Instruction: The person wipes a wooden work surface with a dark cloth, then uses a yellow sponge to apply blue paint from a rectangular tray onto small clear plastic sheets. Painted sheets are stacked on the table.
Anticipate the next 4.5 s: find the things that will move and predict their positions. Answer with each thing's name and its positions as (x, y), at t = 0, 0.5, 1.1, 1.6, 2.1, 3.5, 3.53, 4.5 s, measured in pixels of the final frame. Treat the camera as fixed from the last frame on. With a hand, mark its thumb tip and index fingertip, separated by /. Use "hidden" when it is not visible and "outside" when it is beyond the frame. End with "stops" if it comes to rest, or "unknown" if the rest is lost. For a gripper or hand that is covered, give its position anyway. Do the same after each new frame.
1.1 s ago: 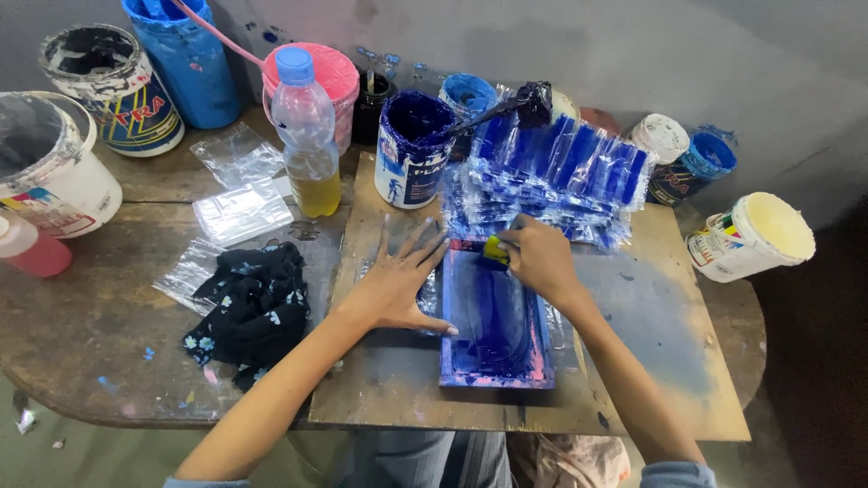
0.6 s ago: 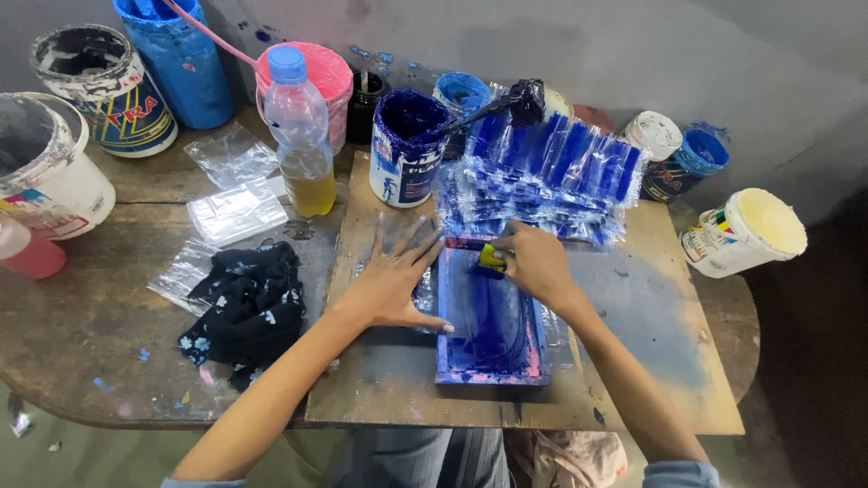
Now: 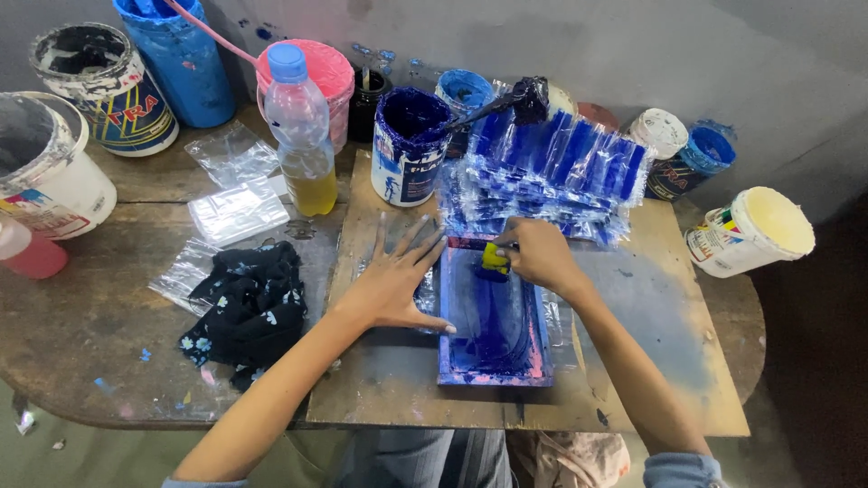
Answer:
yellow sponge squeegee: (495, 259) (498, 288) (522, 295) (527, 261) (524, 265) (525, 261) stops
clear plastic sheet with blue stripes: (427, 291) (427, 291) (427, 291) (403, 299) stops
left hand: (457, 330)/(447, 243) (455, 332)/(446, 245) (433, 267)/(427, 224) (380, 259)/(374, 251) (380, 262)/(373, 249) (370, 268)/(367, 228) stops
right hand: (501, 251)/(496, 247) (509, 282)/(499, 276) (533, 291)/(524, 283) (539, 257)/(541, 243) (529, 262)/(538, 238) (529, 294)/(535, 248) (529, 293)/(534, 247) (535, 293)/(542, 244)

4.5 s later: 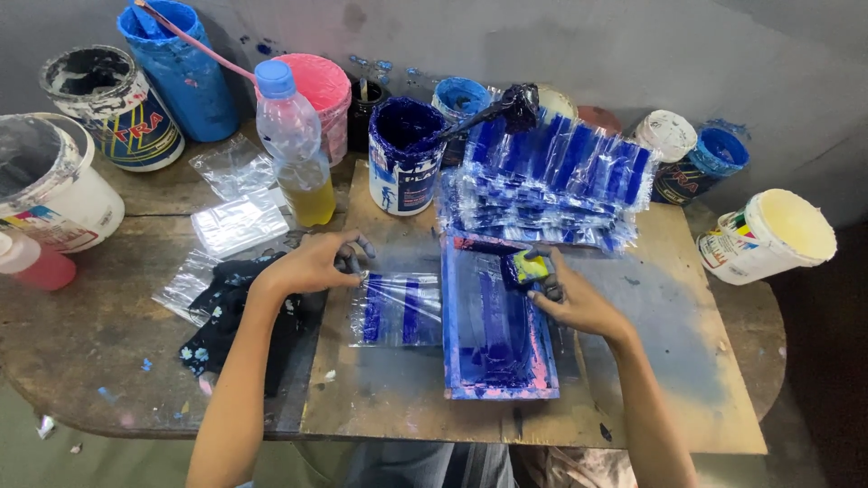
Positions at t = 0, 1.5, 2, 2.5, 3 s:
left hand: (361, 280)/(362, 236) (374, 251)/(369, 245) (433, 316)/(440, 281) (438, 326)/(441, 288) (441, 330)/(445, 274)
right hand: (531, 301)/(539, 250) (541, 287)/(552, 243) (535, 294)/(549, 248) (526, 296)/(544, 249) (526, 281)/(542, 252)

